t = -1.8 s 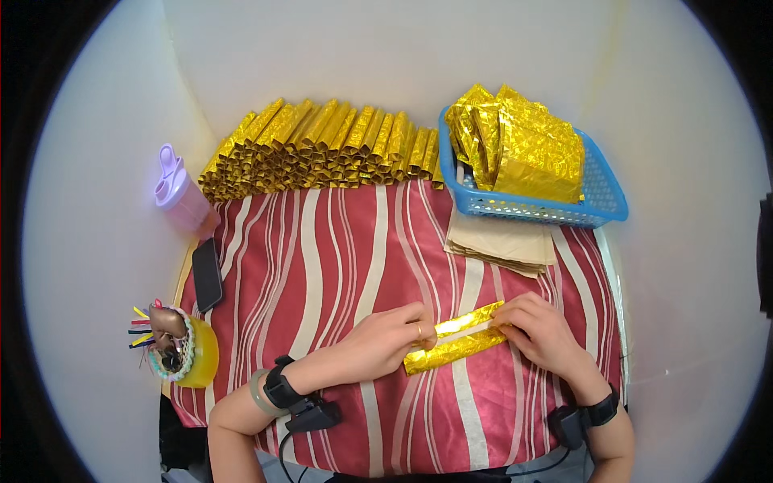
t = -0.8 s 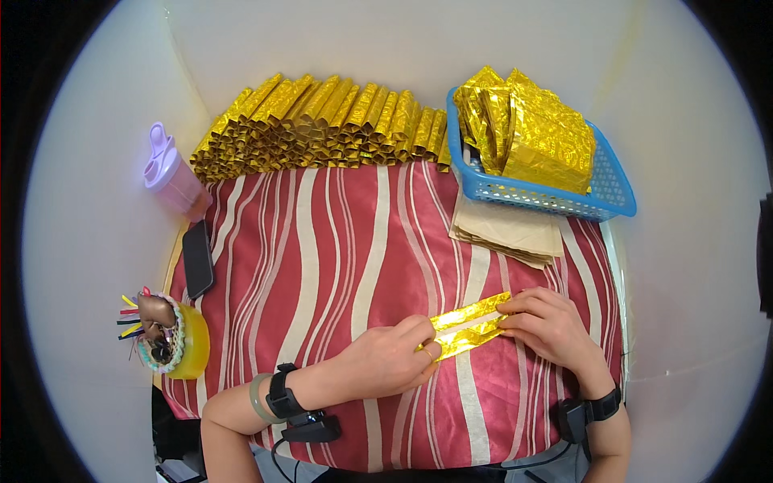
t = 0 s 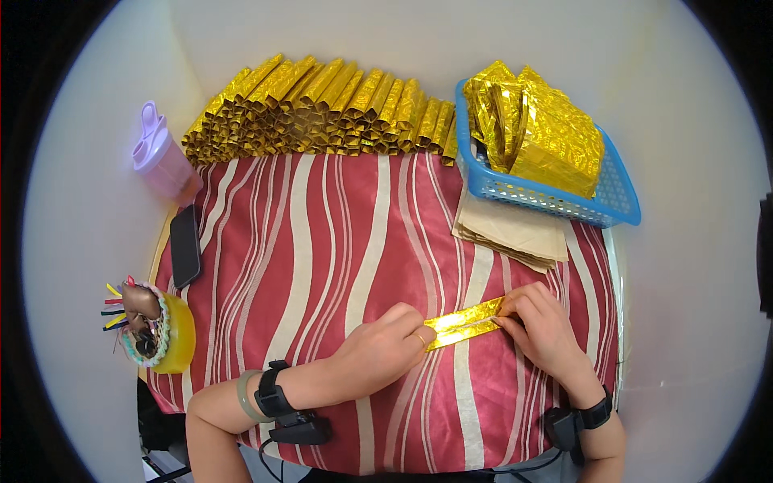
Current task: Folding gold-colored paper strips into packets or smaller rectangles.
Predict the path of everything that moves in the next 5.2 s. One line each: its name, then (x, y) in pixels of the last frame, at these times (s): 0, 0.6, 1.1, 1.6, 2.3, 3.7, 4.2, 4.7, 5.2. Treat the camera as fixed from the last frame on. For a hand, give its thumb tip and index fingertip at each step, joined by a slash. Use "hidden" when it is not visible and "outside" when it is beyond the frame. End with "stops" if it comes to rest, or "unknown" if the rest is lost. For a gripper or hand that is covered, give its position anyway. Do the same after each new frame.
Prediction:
left hand: (423, 350)/(426, 339) (422, 354)/(455, 335) (416, 364)/(441, 339) (392, 371)/(421, 342) (388, 371)/(416, 344) (430, 334)/(428, 322) (426, 336)/(427, 320) (420, 337)/(422, 320) (412, 334)/(430, 322)
right hand: (500, 321)/(509, 312) (500, 317)/(509, 305) (440, 407)/(447, 320) (468, 384)/(474, 300) (474, 383)/(479, 303) (510, 327)/(516, 317) (508, 330)/(514, 317) (516, 323)/(516, 313) (505, 328)/(491, 307)

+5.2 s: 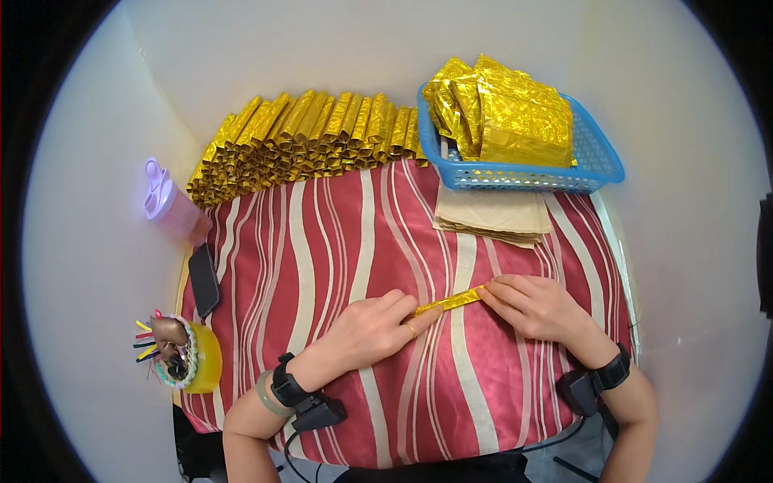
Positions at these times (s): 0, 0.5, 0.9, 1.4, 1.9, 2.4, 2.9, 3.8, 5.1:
folded gold foil paper strip: (455, 301) (455, 295) (459, 296) (452, 295) (445, 298) (454, 291) (446, 304) (441, 307) (471, 289)
left hand: (412, 327)/(426, 313) (430, 317)/(445, 300) (416, 311)/(454, 295) (400, 314)/(452, 302) (359, 343)/(415, 321) (359, 346)/(411, 323) (369, 347)/(410, 324) (372, 351)/(403, 330) (458, 301)/(457, 290)
right hand: (503, 310)/(484, 291) (492, 312)/(472, 291) (479, 333)/(469, 286) (478, 340)/(470, 285) (486, 337)/(479, 279) (440, 374)/(439, 300) (467, 329)/(481, 260) (485, 349)/(485, 278) (484, 302)/(480, 291)

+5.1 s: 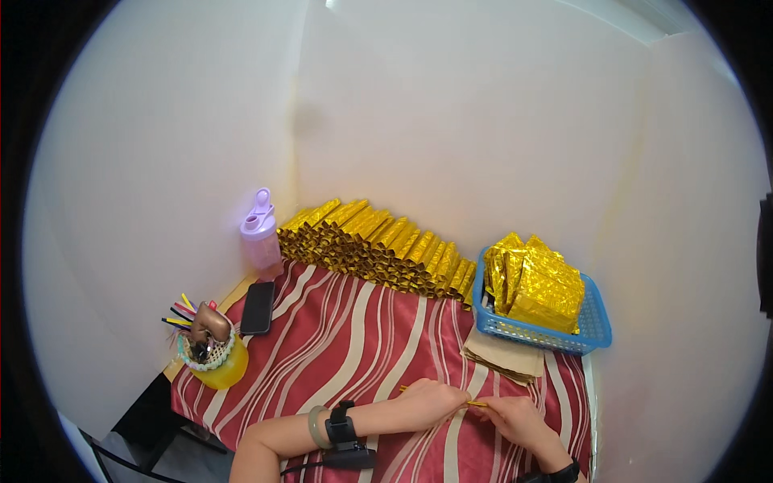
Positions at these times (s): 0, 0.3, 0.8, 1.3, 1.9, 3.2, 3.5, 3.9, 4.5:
folded gold foil paper strip: (471, 403) (473, 408) (467, 409) (468, 402) (465, 427) stops
left hand: (458, 409)/(459, 402) (463, 416)/(462, 410) (454, 413)/(446, 414) (435, 402)/(450, 400) (442, 442)/(455, 424) (440, 440)/(464, 413) (441, 439)/(463, 408) (437, 445)/(466, 407) (435, 445)/(466, 408)
right hand: (478, 415)/(477, 407) (481, 418)/(475, 406) (504, 409)/(497, 415) (510, 402)/(494, 389) (491, 411)/(487, 407) (478, 415)/(485, 400) (479, 416)/(486, 400) (478, 418)/(486, 400) (469, 428)/(484, 400)

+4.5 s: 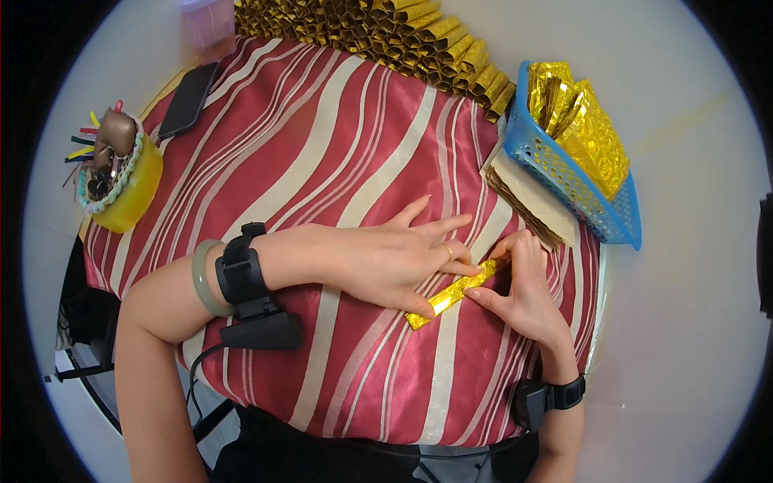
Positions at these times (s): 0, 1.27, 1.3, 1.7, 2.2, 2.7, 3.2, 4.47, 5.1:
left hand: (421, 313)/(473, 263) (422, 322)/(471, 264) (422, 321)/(471, 265) (411, 328)/(470, 265) (407, 337)/(474, 270) (404, 337)/(479, 275) (402, 337)/(453, 305) (354, 351)/(402, 324) (358, 348)/(404, 326)
right hand: (467, 292)/(495, 257) (449, 317)/(460, 307) (449, 318)/(460, 308) (445, 320)/(456, 311) (428, 333)/(441, 322) (508, 266)/(524, 265) (491, 273)/(510, 265) (448, 337)/(484, 254) (414, 389)/(422, 296)

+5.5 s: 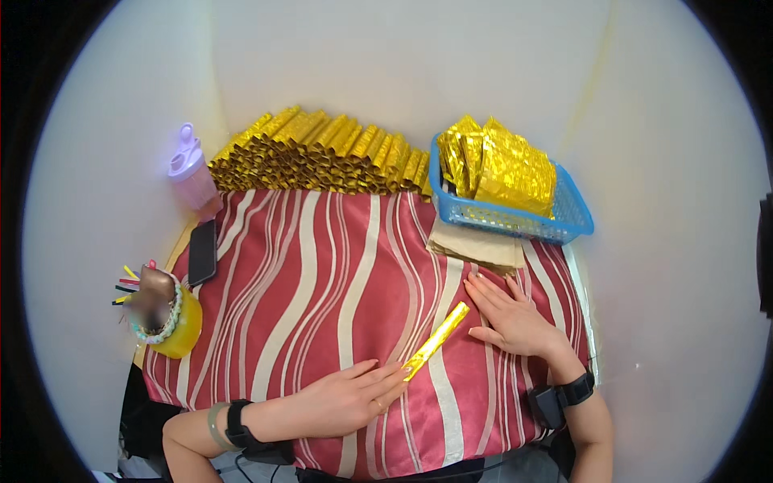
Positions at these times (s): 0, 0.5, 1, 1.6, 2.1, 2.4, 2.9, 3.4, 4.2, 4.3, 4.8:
folded gold foil paper strip: (436, 342) (437, 313) (413, 331) (428, 337) (446, 361) (442, 359) (437, 354) (436, 354) (435, 351) (437, 353) (449, 361)
left hand: (377, 409)/(402, 385) (418, 330)/(416, 309) (427, 318)/(426, 286) (413, 313)/(425, 265) (417, 311)/(423, 301) (418, 313)/(422, 304) (410, 300)/(425, 294) (406, 300)/(422, 293) (420, 329)/(437, 295) (424, 335)/(440, 295) (432, 366)/(450, 322)
right hand: (469, 332)/(469, 284) (455, 311)/(454, 301) (438, 309)/(441, 273) (458, 301)/(455, 275) (466, 309)/(460, 295) (464, 315)/(459, 298) (463, 314)/(460, 289) (461, 318)/(455, 289) (448, 340)/(459, 287) (450, 347)/(464, 290) (452, 382)/(469, 323)

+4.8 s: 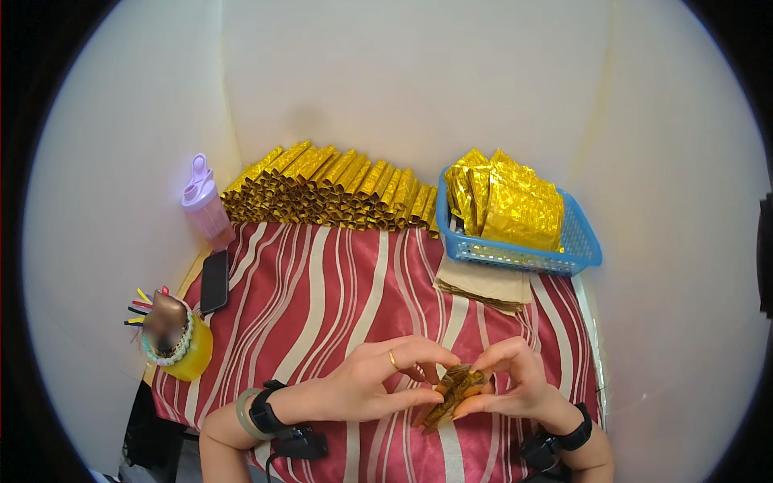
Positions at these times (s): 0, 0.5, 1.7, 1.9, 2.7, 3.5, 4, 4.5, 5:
folded gold foil paper strip: (452, 396) (452, 403) (439, 390) (428, 384) (426, 374) (440, 336) (445, 328) (436, 310) (433, 382)
left hand: (434, 400)/(453, 359) (432, 413)/(453, 375) (423, 370)/(447, 328) (422, 366)/(428, 311) (427, 365)/(432, 341) (396, 316)/(416, 306) (391, 312)/(409, 302) (400, 312)/(395, 262) (423, 368)/(439, 307)
right hand: (455, 415)/(472, 360) (453, 424)/(468, 386) (469, 380)/(474, 348) (475, 382)/(478, 344) (475, 350)/(467, 339) (497, 319)/(487, 314) (501, 317)/(493, 305) (485, 324)/(484, 314) (446, 402)/(462, 361)

